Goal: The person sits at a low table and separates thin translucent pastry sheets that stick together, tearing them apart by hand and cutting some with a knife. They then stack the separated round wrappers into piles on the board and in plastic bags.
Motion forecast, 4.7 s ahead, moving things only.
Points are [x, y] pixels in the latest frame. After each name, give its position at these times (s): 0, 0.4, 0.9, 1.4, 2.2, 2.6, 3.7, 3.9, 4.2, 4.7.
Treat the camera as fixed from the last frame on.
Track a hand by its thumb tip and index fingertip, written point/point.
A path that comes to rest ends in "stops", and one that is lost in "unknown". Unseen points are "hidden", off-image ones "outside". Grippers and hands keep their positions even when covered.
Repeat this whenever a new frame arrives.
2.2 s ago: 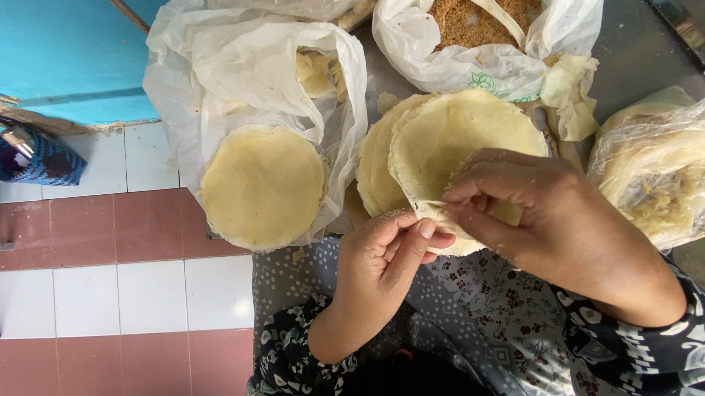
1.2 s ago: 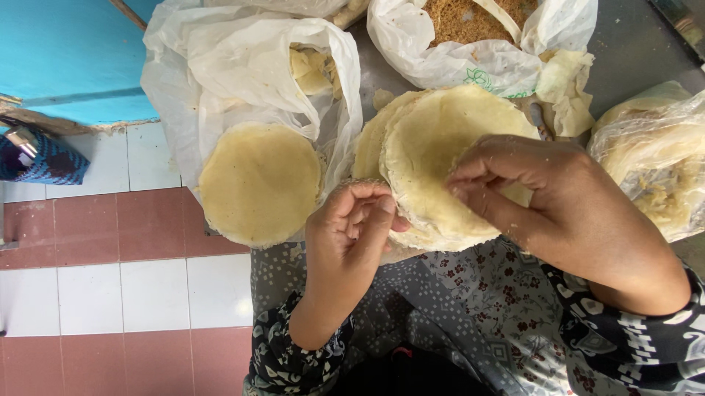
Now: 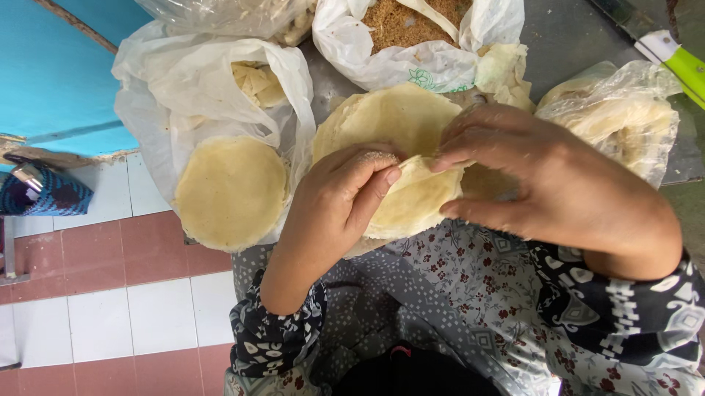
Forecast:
small stack of round pastry wrappers: [410, 196] [421, 172] [211, 107] [227, 105] [414, 94] [385, 139] stops
thin round pastry wrapper: hidden hidden [395, 144] [426, 130] [606, 18] [555, 48] [374, 201] [373, 192] [380, 193] [378, 204]
left hand: [392, 176]/[390, 164] [430, 189]/[413, 132] [133, 133]/[168, 81] [246, 155]/[260, 115] [382, 108]/[393, 94] [399, 245]/[397, 170] [337, 257]/[331, 213] [360, 268]/[340, 224] [385, 276]/[360, 235] [367, 268]/[354, 231]
right hand: [451, 213]/[441, 167] [454, 169]/[448, 143] [397, 235]/[389, 201] [476, 99]/[463, 107] outside [564, 102]/[575, 69] [403, 298]/[392, 273] [389, 284]/[384, 245] [402, 241]/[395, 225] [415, 262]/[417, 247]

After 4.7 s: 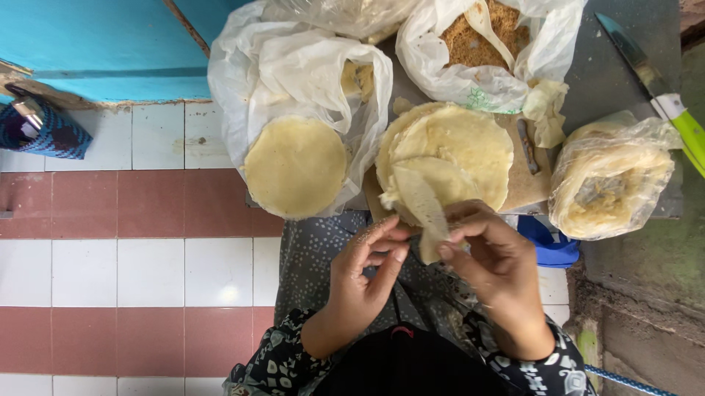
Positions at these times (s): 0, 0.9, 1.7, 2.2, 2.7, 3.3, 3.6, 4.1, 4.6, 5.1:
thin round pastry wrapper: [424, 198] [454, 210] [453, 260] [479, 239] [512, 209] [484, 233] [516, 209] [694, 215] [493, 220] [273, 225]
ragged thin pastry sheet: hidden hidden [436, 236] [370, 178] [426, 164] [444, 221] [438, 154] [442, 120] [475, 145] [459, 153]
left hand: [401, 250]/[394, 217] [427, 250]/[435, 222] [419, 241]/[428, 235] [325, 170]/[343, 163] [401, 147]/[410, 133] [455, 202]/[451, 190] [411, 145]/[415, 144] [382, 95]/[387, 91] [450, 168]/[456, 137] [298, 222]/[319, 184]
right hand: [445, 251]/[449, 239] [444, 261]/[448, 243] [470, 253]/[452, 228] [524, 255]/[526, 242] [537, 230]/[544, 206] [482, 239]/[474, 213] [544, 221]/[536, 203] outside unknown

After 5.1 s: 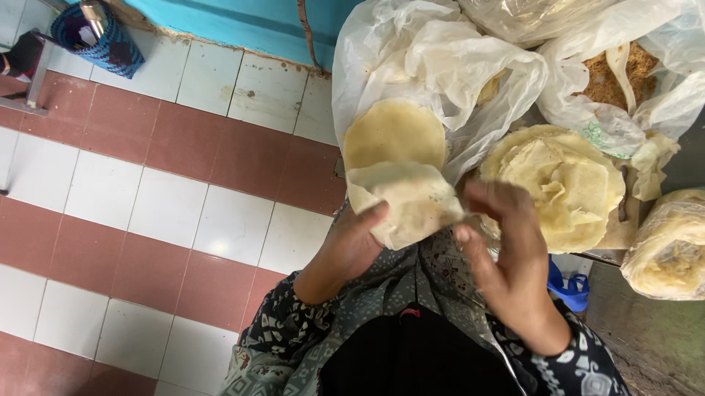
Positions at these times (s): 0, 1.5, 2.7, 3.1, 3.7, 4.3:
thin round pastry wrapper: [402, 204] [400, 156] [429, 146] stops
ragged thin pastry sheet: [556, 181] [556, 181] [560, 165] [418, 117] hidden hidden
white plastic bag of pastry wrappers: [435, 72] [435, 72] [435, 72] [448, 22] [450, 35] [451, 51]
left hand: [382, 204]/[403, 173] [358, 141]/[353, 109] [455, 96]/[480, 40] [410, 28]/outside [395, 62]/[418, 44] [406, 100]/[434, 79]
right hand: [455, 230]/[464, 200] [431, 150]/[443, 123] [584, 136]/[585, 128] [433, 76]/[426, 68] [432, 91]/[431, 64] [426, 132]/[419, 124]

